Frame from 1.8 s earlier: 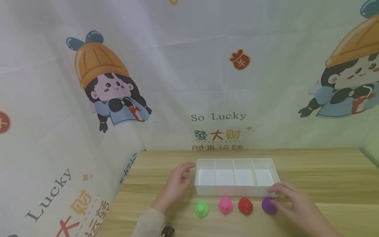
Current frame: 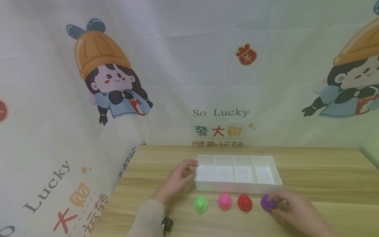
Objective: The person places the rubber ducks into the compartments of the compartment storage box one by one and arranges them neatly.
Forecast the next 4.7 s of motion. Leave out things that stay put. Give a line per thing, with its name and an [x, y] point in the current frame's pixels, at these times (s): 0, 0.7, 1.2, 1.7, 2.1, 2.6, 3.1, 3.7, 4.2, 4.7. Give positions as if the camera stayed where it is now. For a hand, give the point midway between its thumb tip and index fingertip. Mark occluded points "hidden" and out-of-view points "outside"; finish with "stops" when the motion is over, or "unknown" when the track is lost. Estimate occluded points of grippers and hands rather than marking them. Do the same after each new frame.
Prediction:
purple rubber duck: [268, 202] [268, 202] [265, 201] [262, 195] [259, 193] [251, 190] [241, 185] [233, 181] [227, 177] [221, 174]
right hand: [260, 200] [259, 199] [256, 197] [253, 193] [251, 190] [244, 187] [235, 183] [226, 178] [221, 175] [215, 171]

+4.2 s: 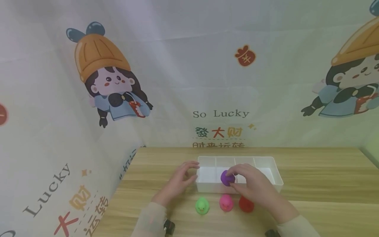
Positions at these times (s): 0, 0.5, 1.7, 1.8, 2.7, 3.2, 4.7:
purple rubber duck: [228, 178] [222, 174] [212, 170] [212, 170] [207, 171] [207, 172] [209, 175]
right hand: [222, 176] [216, 172] [206, 167] [205, 167] [200, 167] [200, 169] [200, 171]

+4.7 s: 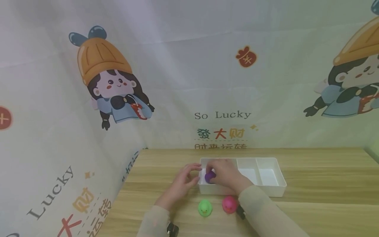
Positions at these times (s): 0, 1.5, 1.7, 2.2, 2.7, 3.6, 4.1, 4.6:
right hand: [203, 172] [221, 174] [224, 174] [229, 176] [234, 179] [240, 187] [240, 193] [242, 198]

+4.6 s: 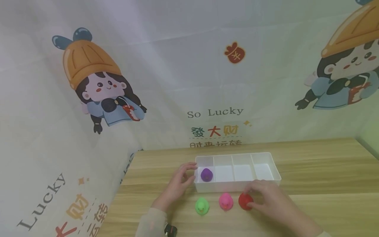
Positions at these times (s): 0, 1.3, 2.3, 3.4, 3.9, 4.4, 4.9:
red rubber duck: [246, 201] [246, 201] [243, 198] [240, 190] [238, 186] [235, 182] [233, 181]
right hand: [237, 194] [238, 197] [235, 194] [233, 186] [230, 182] [228, 179] [226, 176]

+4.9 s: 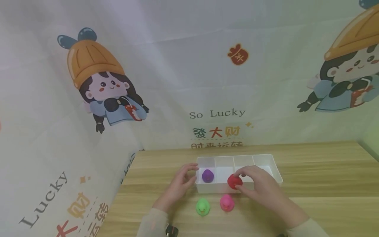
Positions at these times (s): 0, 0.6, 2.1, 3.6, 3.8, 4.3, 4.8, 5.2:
red rubber duck: [235, 182] [231, 178] [227, 172] [226, 174] stops
right hand: [228, 177] [224, 174] [218, 169] stops

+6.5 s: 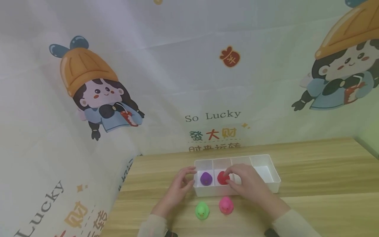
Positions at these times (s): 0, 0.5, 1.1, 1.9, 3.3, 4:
right hand: [218, 174] [220, 180] [220, 186] [219, 192] [218, 198] [218, 200]

